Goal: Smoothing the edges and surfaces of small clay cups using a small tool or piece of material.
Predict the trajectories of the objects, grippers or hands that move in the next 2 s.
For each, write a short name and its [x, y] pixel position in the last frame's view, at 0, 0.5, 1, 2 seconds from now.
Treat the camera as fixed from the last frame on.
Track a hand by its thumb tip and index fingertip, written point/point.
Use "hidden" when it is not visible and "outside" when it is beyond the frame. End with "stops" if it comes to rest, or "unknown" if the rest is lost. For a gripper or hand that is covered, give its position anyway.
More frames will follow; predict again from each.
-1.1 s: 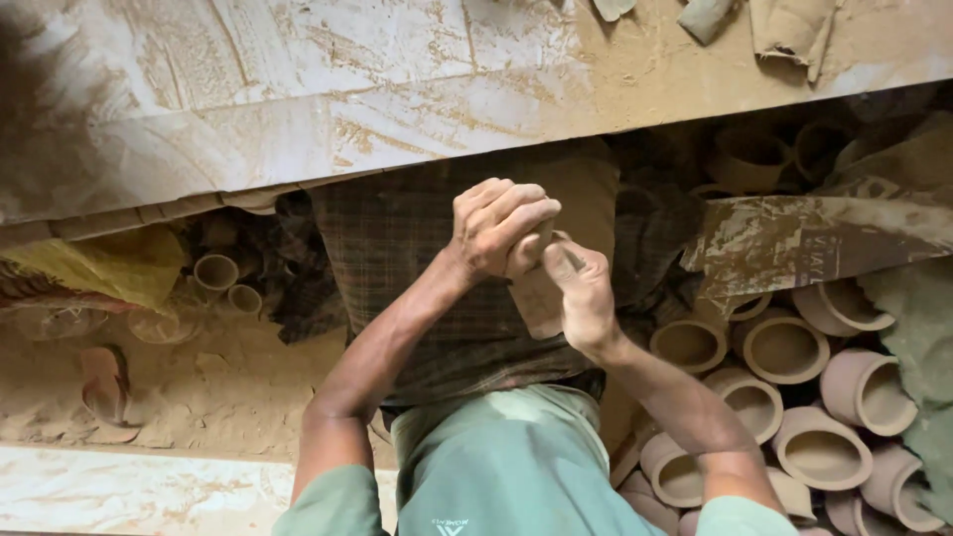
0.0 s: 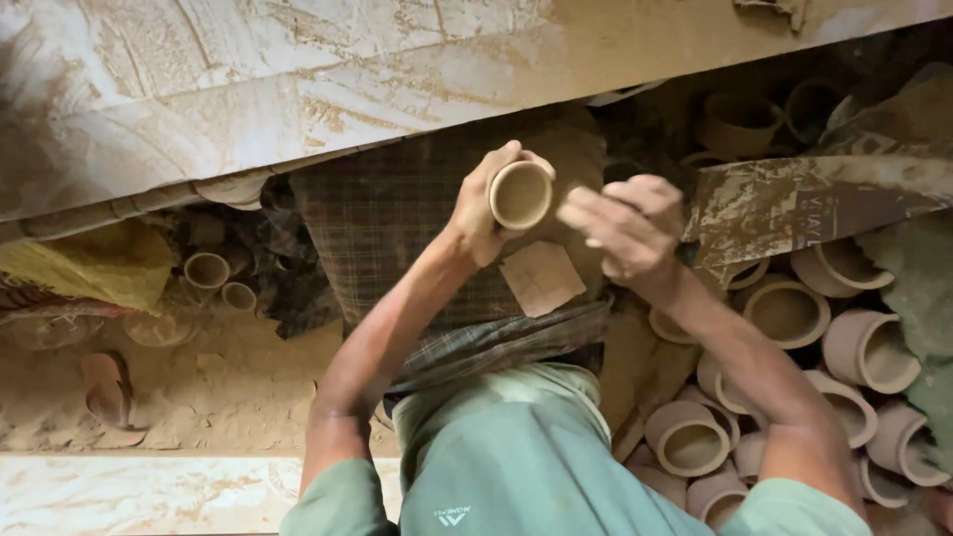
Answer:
small clay cup: [520, 194] [535, 208] [533, 182] [501, 211]
small grey smoothing pad: hidden hidden [553, 212] [582, 217]
left hand: [513, 144]/[545, 177] [527, 153]/[556, 188] [530, 159]/[546, 157] [485, 168]/[519, 188]
right hand: [575, 245]/[559, 219] [524, 249]/[519, 221] [543, 238]/[526, 245] [607, 219]/[566, 205]

